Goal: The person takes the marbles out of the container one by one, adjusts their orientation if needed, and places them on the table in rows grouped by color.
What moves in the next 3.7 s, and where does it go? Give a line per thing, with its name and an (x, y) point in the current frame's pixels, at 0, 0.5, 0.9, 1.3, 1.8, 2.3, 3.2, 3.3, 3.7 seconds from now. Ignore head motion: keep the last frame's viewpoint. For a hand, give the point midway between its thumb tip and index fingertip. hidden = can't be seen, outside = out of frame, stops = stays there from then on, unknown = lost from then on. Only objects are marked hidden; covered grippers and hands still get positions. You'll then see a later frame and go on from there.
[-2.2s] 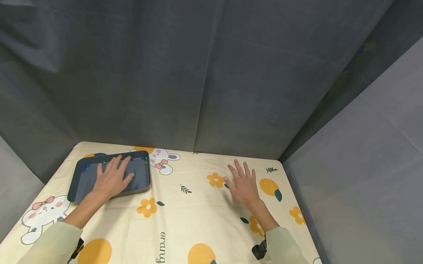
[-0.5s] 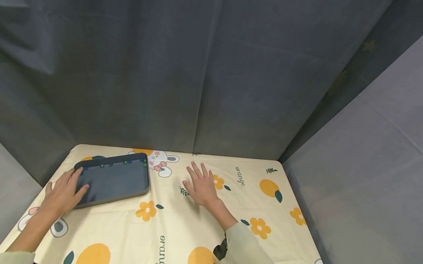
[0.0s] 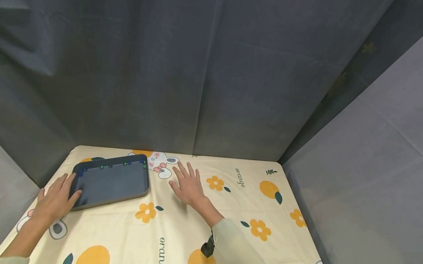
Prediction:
right hand: (179, 173) (168, 173) (159, 172) (157, 173) unknown

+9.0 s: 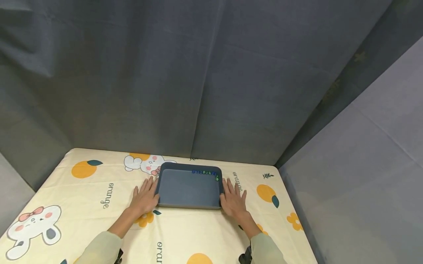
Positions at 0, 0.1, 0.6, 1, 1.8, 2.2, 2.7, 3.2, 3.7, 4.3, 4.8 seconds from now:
blue glass marble: (194, 172) (194, 172) (194, 172) (194, 172) (194, 172) (194, 172) (194, 172) (195, 171) (195, 171) (196, 170) (204, 179)
left hand: (165, 184) (165, 184) (165, 184) (168, 179) (194, 176) (198, 175) (199, 172) (200, 170) (200, 170) (201, 171) (209, 180)

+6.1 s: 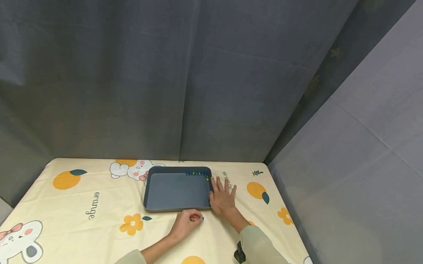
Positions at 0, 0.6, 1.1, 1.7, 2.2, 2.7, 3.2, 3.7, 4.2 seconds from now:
left hand: (209, 216) (208, 215) (208, 217) (208, 215) (203, 190) (195, 178) (194, 174) stops

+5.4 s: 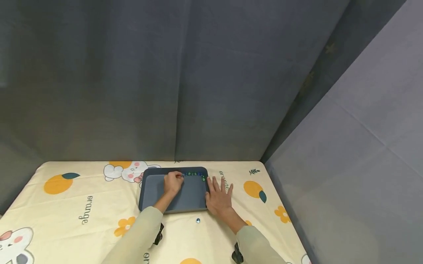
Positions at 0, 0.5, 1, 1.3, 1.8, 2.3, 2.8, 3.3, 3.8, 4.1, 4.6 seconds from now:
blue glass marble: (184, 175) (187, 183) (189, 194) (188, 204) (191, 217) (188, 221) stops
left hand: (189, 175) (193, 182) (195, 193) (196, 202) (198, 214) (195, 219) (195, 219) (196, 220) (196, 220) (198, 215) (197, 186)

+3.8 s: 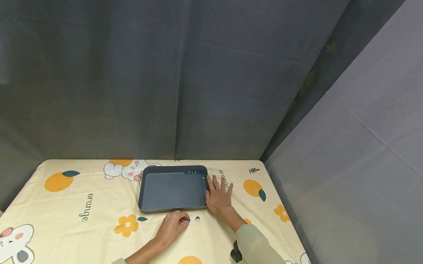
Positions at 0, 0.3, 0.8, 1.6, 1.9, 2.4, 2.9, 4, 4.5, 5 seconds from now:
blue glass marble: (186, 172) (186, 172) (186, 172) (186, 172) (186, 173) (185, 172) (186, 172) (184, 174) (183, 188) (181, 205)
left hand: (196, 218) (198, 213) (196, 184) (194, 174) (193, 172) (193, 171) (193, 171) (190, 174) (189, 187) (188, 203)

